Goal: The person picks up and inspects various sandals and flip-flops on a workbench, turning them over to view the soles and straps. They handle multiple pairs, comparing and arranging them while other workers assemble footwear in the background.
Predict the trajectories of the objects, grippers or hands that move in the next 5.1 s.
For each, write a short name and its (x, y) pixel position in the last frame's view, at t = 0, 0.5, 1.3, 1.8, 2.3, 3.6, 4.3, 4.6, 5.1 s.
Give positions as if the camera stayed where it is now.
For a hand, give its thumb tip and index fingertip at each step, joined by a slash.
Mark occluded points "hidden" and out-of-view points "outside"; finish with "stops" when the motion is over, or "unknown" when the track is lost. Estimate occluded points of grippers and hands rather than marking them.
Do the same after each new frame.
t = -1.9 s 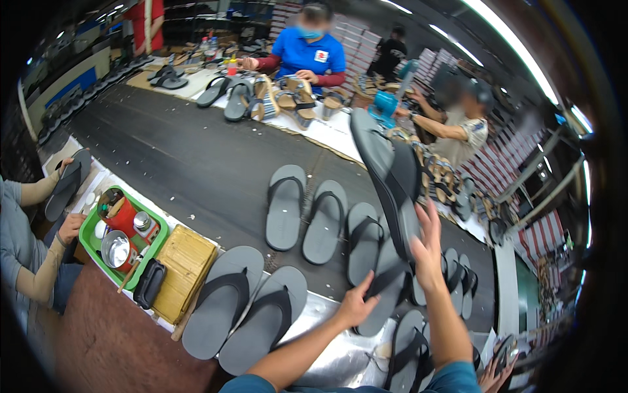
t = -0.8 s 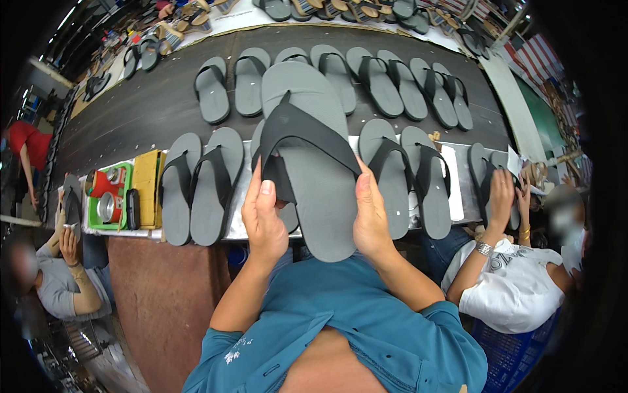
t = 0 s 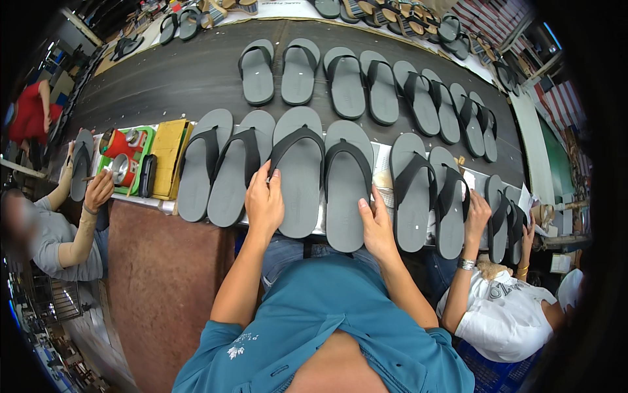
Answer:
grey flip-flop with black strap, left foot: (296, 172) (304, 166) (296, 191) (309, 182) (309, 180) (265, 165) (263, 165) (255, 164) (221, 164)
grey flip-flop with black strap, right foot: (347, 186) (348, 191) (342, 189) (348, 179) (356, 176) (375, 157) (350, 150) (361, 145) (411, 144)
left hand: (274, 172)/(267, 163) (285, 194)/(267, 167) (286, 199)/(273, 184) (295, 199)/(321, 197) (296, 202)/(320, 195) (214, 215)/(245, 162) (245, 180)/(261, 155) (250, 179)/(251, 144) (212, 181)/(222, 144)
right hand: (362, 201)/(371, 186) (350, 185)/(355, 156) (351, 206)/(369, 188) (352, 196)/(334, 188) (354, 203)/(345, 184) (415, 213)/(379, 165) (351, 197)/(368, 151) (385, 174)/(374, 151) (430, 166)/(405, 139)

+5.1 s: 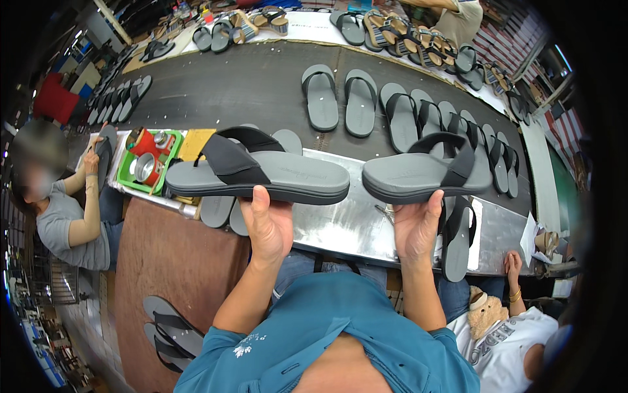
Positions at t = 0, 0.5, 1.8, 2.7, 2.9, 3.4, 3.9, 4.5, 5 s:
grey flip-flop with black strap, left foot: (257, 175) (310, 170) (320, 198) (296, 195) (291, 181) (288, 196) (301, 203) (258, 181) (304, 170)
grey flip-flop with black strap, right foot: (427, 172) (393, 176) (369, 203) (383, 198) (384, 184) (362, 196) (375, 198) (441, 186) (387, 164)
left hand: (249, 189)/(257, 157) (260, 174)/(299, 149) (318, 220)/(330, 204) (281, 222)/(278, 193) (255, 229)/(277, 190) (259, 242)/(283, 211) (284, 250)/(300, 213) (280, 190)/(254, 166) (258, 172)/(293, 150)
right hand: (443, 192)/(422, 167) (428, 185)/(374, 171) (362, 227)/(349, 220) (388, 227)/(389, 207) (404, 236)/(390, 197) (395, 229)/(373, 198) (403, 235)/(383, 203) (444, 210)/(457, 188) (424, 175)/(382, 160)

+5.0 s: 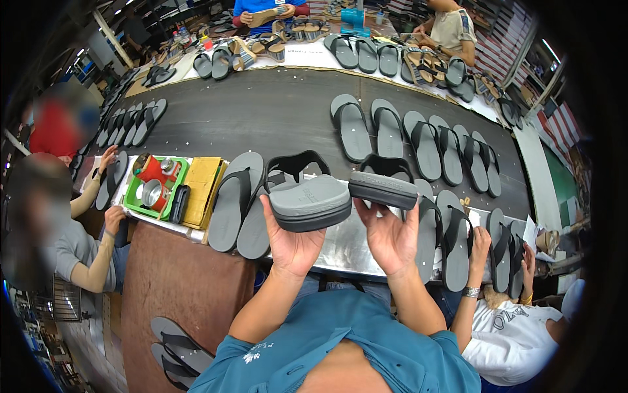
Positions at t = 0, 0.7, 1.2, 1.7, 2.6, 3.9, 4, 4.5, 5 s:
grey flip-flop with black strap, left foot: (306, 196) (310, 209) (310, 197) (287, 213) (316, 226) (372, 147) (388, 155) (552, 173) (542, 180)
grey flip-flop with black strap, right foot: (383, 186) (381, 204) (397, 195) (373, 208) (351, 210) (387, 118) (408, 128) (558, 193) (554, 214)
grey flip-flop with black strap, left foot: (472, 159) (472, 159) (472, 159) (472, 159) (472, 159) (472, 159) (472, 159) (472, 159) (488, 141)
grey flip-flop with black strap, right foot: (488, 164) (488, 164) (488, 164) (488, 164) (488, 164) (488, 164) (488, 164) (488, 164) (501, 142)
left hand: (264, 199)/(295, 178) (278, 199)/(320, 187) (304, 229)/(313, 203) (311, 242)/(323, 259) (309, 252)/(300, 231) (315, 243)/(309, 235) (321, 240)/(315, 234) (314, 240)/(310, 235) (310, 247)/(308, 239)
right hand: (418, 193)/(378, 183) (412, 201)/(373, 191) (400, 214)/(381, 204) (381, 240)/(366, 257) (339, 231)/(349, 225) (437, 151)/(431, 150) (446, 151)/(446, 152) (548, 164)/(550, 167) (498, 170)/(504, 171)

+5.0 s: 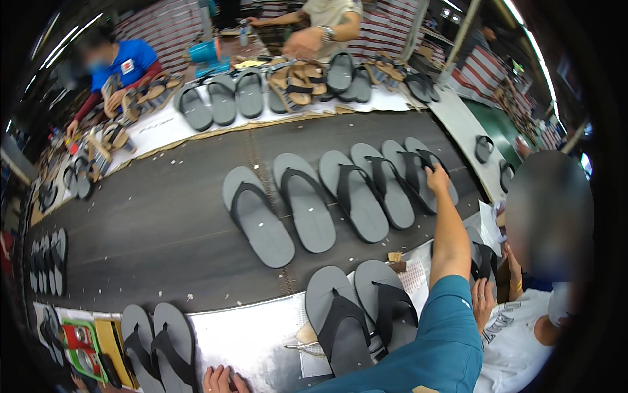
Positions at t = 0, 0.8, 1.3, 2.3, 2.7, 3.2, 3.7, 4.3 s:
grey flip-flop with black strap, left foot: (409, 175) (292, 195) (242, 206) (212, 379) outside (224, 371) (187, 382) (187, 382)
grey flip-flop with black strap, right foot: (432, 169) (328, 195) (274, 228) outside outside (260, 377) outside outside
grey flip-flop with black strap, left foot: (258, 216) (143, 264) (115, 287) stops
grey flip-flop with black strap, right foot: (304, 202) (169, 241) (130, 279) stops
grey flip-flop with black strap, left foot: (353, 196) (204, 232) (150, 287) stops
grey flip-flop with black strap, right foot: (383, 186) (235, 219) (167, 292) stops
left hand: (235, 376)/(228, 371) (241, 372)/(231, 366) (243, 368)/(233, 362) outside/(186, 373) outside/(192, 381) (216, 386)/(200, 366) outside/(209, 377) outside
right hand: (426, 169)/(434, 164) (308, 181)/(315, 177) (263, 191)/(274, 186) (244, 390)/(245, 358) outside/(230, 386) (290, 354)/(291, 332) outside/(268, 391) outside/(261, 381)

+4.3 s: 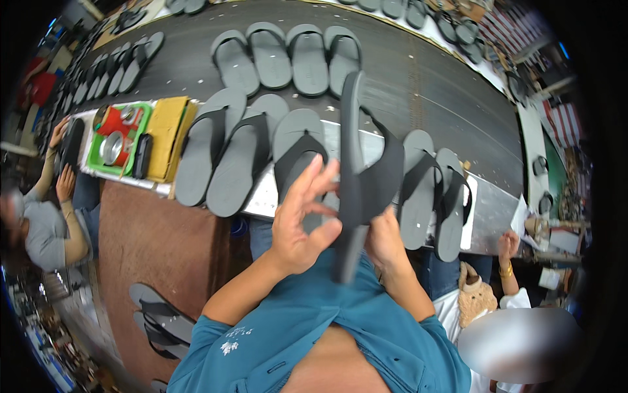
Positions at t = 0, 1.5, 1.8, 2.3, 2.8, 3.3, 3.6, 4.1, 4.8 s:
grey flip-flop with black strap, left foot: (299, 157) (295, 145) (264, 149) (262, 150) (225, 151) (239, 141) (245, 139) (282, 146) (310, 156)
grey flip-flop with black strap, right foot: (361, 177) (399, 155) (393, 155) (381, 155) (450, 160) (436, 154) (443, 154) (420, 163) (403, 172)
left hand: (333, 223)/(319, 161) (239, 215)/(278, 179) (235, 183)/(272, 162) (255, 178)/(260, 142) (242, 167)/(221, 138) (236, 162)/(231, 129) (213, 166)/(227, 126) (229, 153)/(265, 119) (266, 152)/(309, 134)
right hand: (364, 197)/(352, 182) (445, 208)/(403, 156) (406, 177)/(377, 147) (398, 172)/(383, 143) (458, 181)/(455, 152) (470, 177)/(443, 140) (456, 165)/(424, 136) (455, 166)/(409, 133) (423, 165)/(388, 142)

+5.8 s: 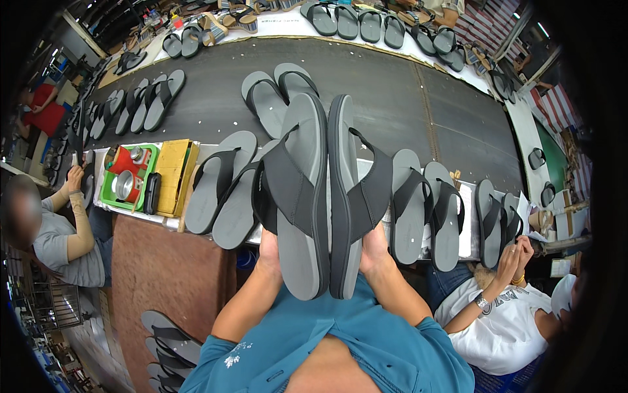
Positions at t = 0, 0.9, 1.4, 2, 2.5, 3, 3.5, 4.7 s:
grey flip-flop with black strap, left foot: (296, 196) (287, 196) (284, 199) (274, 193) (280, 204) (286, 210) (279, 199) (288, 202)
grey flip-flop with black strap, right foot: (353, 196) (358, 203) (364, 206) (358, 189) (355, 197) (363, 203) (356, 201) (330, 247)
left hand: (271, 201)/(301, 189) (257, 204)/(286, 188) (244, 208)/(267, 197) (230, 224)/(250, 191) (241, 228)/(249, 191) (255, 223)/(257, 188) (246, 211)/(257, 192) (289, 215)/(316, 210)
right hand: (364, 200)/(338, 197) (364, 195)/(330, 193) (375, 203)/(358, 192) (387, 200)/(377, 184) (377, 205)/(377, 184) (391, 197)/(388, 177) (384, 196)/(377, 182) (356, 231)/(354, 207)

